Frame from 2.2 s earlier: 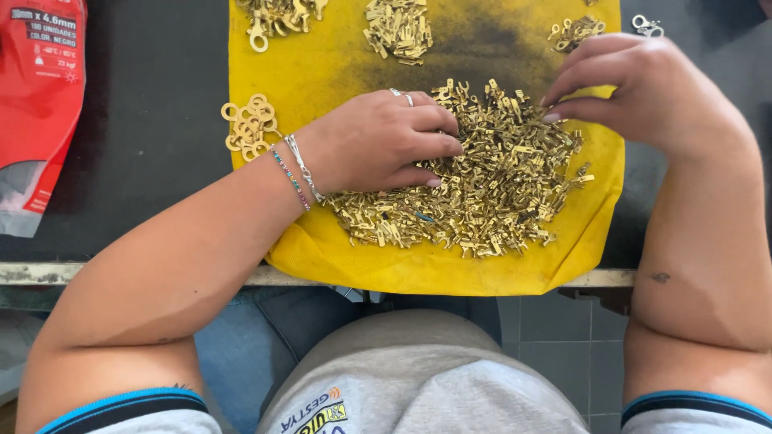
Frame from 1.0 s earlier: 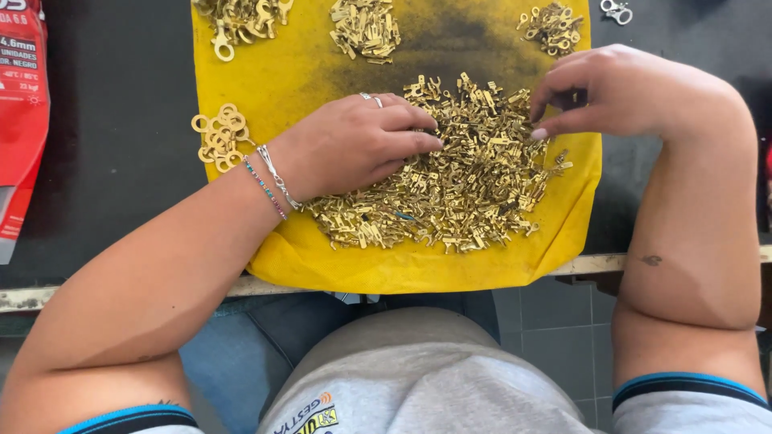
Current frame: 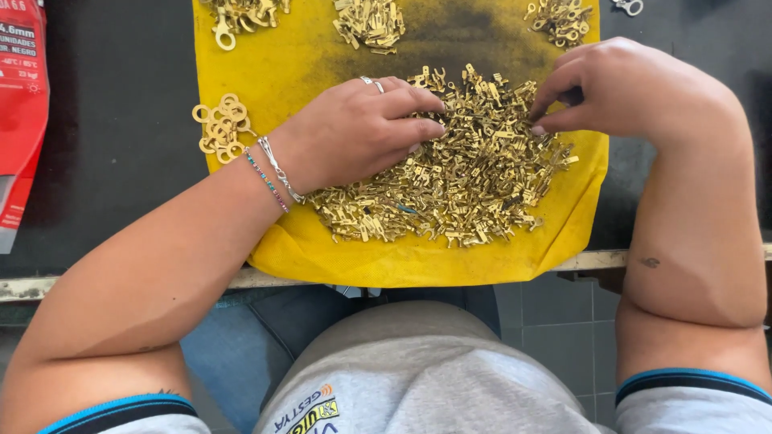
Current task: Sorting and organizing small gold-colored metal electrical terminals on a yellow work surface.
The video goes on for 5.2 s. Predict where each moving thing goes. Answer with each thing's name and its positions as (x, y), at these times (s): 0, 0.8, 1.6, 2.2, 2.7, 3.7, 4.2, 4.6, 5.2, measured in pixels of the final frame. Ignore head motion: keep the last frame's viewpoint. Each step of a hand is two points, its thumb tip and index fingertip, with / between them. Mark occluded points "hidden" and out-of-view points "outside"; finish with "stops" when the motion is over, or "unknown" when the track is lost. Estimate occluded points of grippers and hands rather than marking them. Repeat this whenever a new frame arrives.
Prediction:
small gold spade terminal: hidden hidden hidden (500, 97) (435, 130) (407, 79) (364, 17) hidden hidden
left hand: (412, 140)/(435, 132) (413, 144)/(432, 135) (415, 145)/(433, 132) (424, 137)/(446, 117) (434, 138)/(430, 118) (413, 82)/(401, 81) (363, 20)/(360, 24) (413, 122)/(415, 96) (402, 147)/(404, 118)
right hand: (543, 132)/(535, 124) (541, 113)/(533, 109) (518, 141)/(512, 137) (511, 103)/(508, 98) (446, 133)/(441, 122) (447, 119)/(447, 73) (467, 104)/(468, 76) (474, 146)/(476, 129) (492, 154)/(480, 137)

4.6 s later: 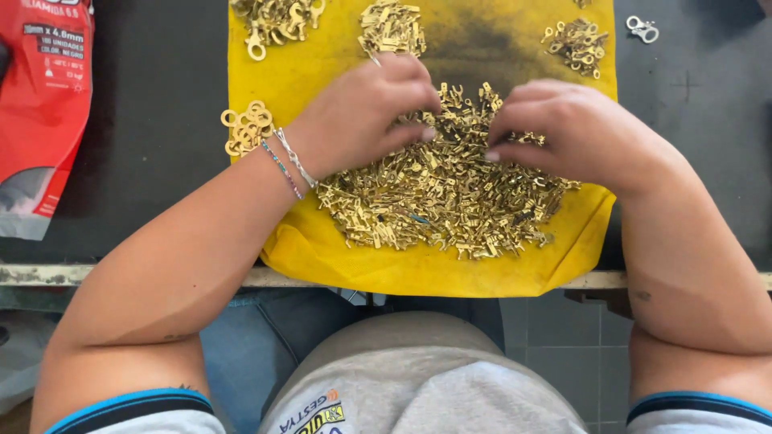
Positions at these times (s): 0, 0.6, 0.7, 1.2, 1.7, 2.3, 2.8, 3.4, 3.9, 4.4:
left hand: (431, 134)/(434, 109) (419, 158)/(423, 130) (417, 149)/(420, 127) (380, 173)/(389, 162) (381, 159)/(390, 152) (385, 167)/(389, 162) (393, 130)/(387, 122) (392, 30)/(375, 33) (394, 165)/(381, 141) (400, 108)/(391, 108)
right hand: (490, 161)/(492, 144) (507, 169)/(496, 152) (506, 182)/(495, 162) (507, 166)/(501, 149) (506, 164)/(499, 147) stops

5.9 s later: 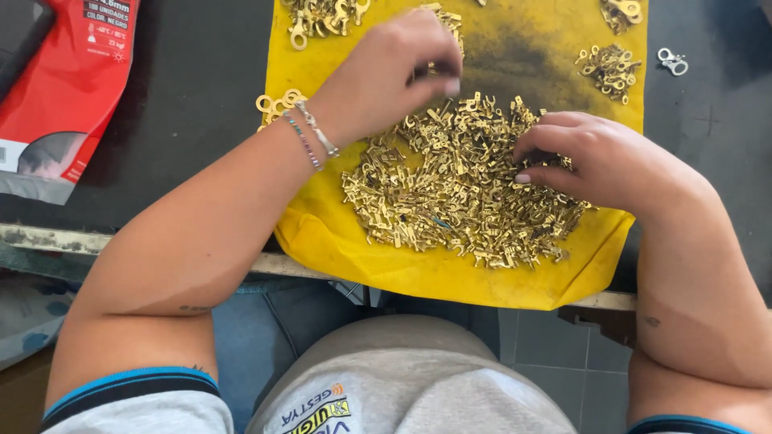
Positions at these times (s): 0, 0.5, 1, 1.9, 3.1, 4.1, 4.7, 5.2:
small gold spade terminal: hidden hidden hidden hidden hidden (423, 198) (431, 32) hidden
left hand: (451, 92)/(446, 89) (428, 165)/(434, 164) (422, 170)/(434, 162) (425, 168)/(427, 151) (419, 58)/(451, 44) (413, 193)/(422, 194) (428, 38)/(428, 27) (455, 146)/(452, 136)

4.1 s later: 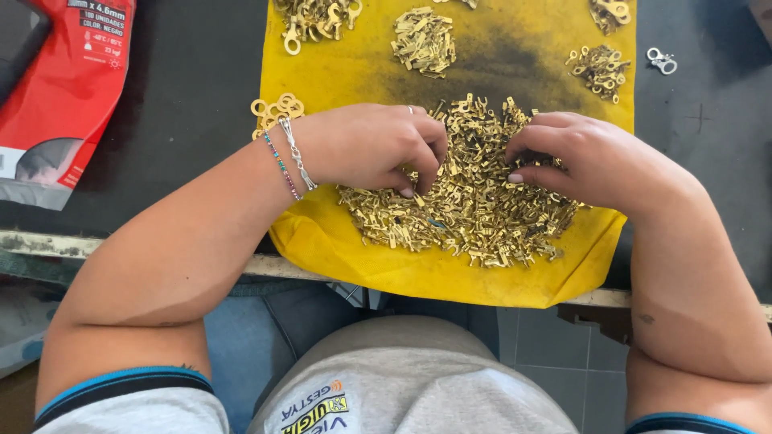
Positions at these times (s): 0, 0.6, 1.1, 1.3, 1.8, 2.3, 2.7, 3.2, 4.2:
small gold spade terminal: (417, 198) (422, 34) hidden hidden hidden hidden hidden hidden hidden
small gold spade terminal: hidden hidden hidden hidden (452, 152) (421, 32) hidden hidden hidden
left hand: (408, 193)/(416, 194) (420, 40)/(420, 29) (448, 146)/(445, 136) (443, 158)/(445, 153) (449, 146)/(444, 141) (421, 36)/(416, 36) (435, 84)/(444, 61) (447, 103)/(454, 93) (482, 150)/(493, 129)
right hand: (517, 182)/(510, 156) (516, 181)/(511, 158) (518, 182)/(514, 162) (506, 187)/(508, 173) (506, 185)/(504, 170) (535, 166)/(531, 149) (603, 205)/(584, 187) (605, 190)/(590, 190) (576, 172)/(573, 161)

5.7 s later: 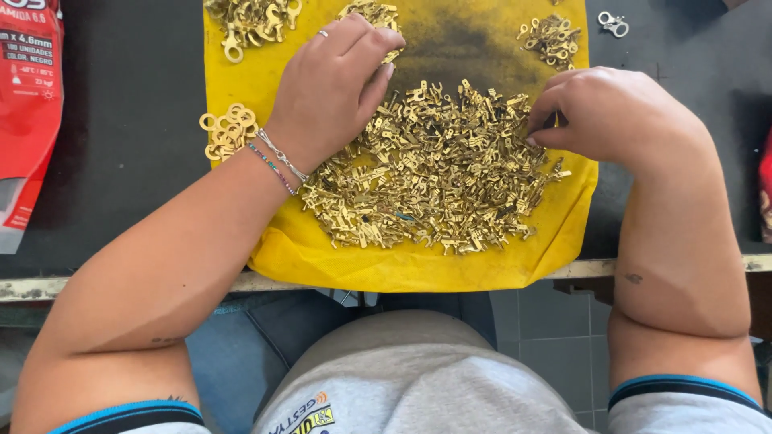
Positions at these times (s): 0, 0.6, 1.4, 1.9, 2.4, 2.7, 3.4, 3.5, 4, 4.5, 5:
small gold spade terminal: hidden (515, 128) (450, 147) (367, 27) hidden hidden hidden hidden hidden hidden hidden
small gold spade terminal: hidden hidden hidden hidden hidden hidden hidden hidden (521, 129) (450, 134) (353, 18)
left hand: (381, 66)/(397, 45) (388, 70)/(402, 53) (462, 159)/(437, 146) (364, 28)/(362, 26) (358, 32)/outside (355, 37)/(376, 16) (360, 43)/(376, 24) (362, 42)/(378, 25) (365, 48)/(384, 32) (450, 140)/(436, 140) (353, 22)/(335, 31)
right hand: (538, 141)/(538, 137) (522, 133)/(521, 122) (461, 151)/(459, 139) (527, 117)/(523, 98) (548, 138)/(553, 128) (535, 133)/(535, 128) (545, 131)/(537, 123) (546, 126)/(537, 117) (530, 133)/(521, 130) (449, 130)/(455, 120) (502, 116)/(499, 98)

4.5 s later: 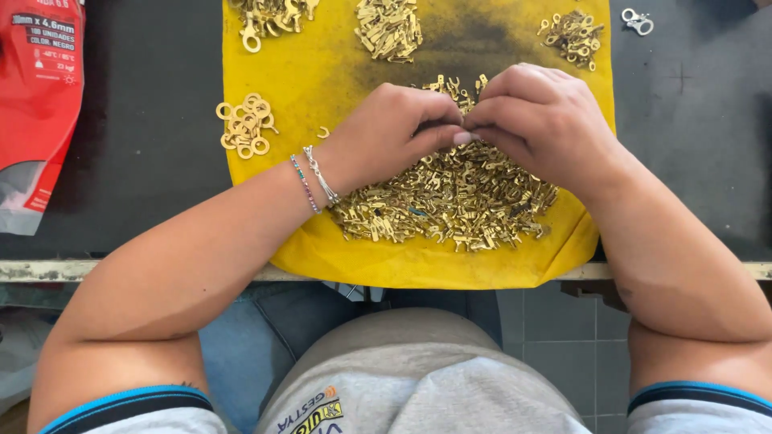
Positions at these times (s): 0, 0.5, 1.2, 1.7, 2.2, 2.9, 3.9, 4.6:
small gold spade terminal: (468, 131) (373, 12) hidden hidden hidden hidden hidden hidden
small gold spade terminal: hidden hidden (522, 99) (438, 68) (382, 23) hidden hidden hidden
left hand: (468, 137)/(453, 137) (373, 15)/(354, 24) (443, 83)/(451, 61) (434, 72)/(415, 73) (376, 30)/(375, 18) (421, 120)/(410, 111) (396, 114)/(421, 113) (399, 119)/(419, 122)
right hand: (467, 127)/(474, 118) (520, 115)/(518, 97) (524, 99)/(535, 89) (549, 63)/(532, 39) (538, 82)/(518, 89) (505, 131)/(499, 114) (501, 139)/(488, 115) (502, 142)/(487, 116)

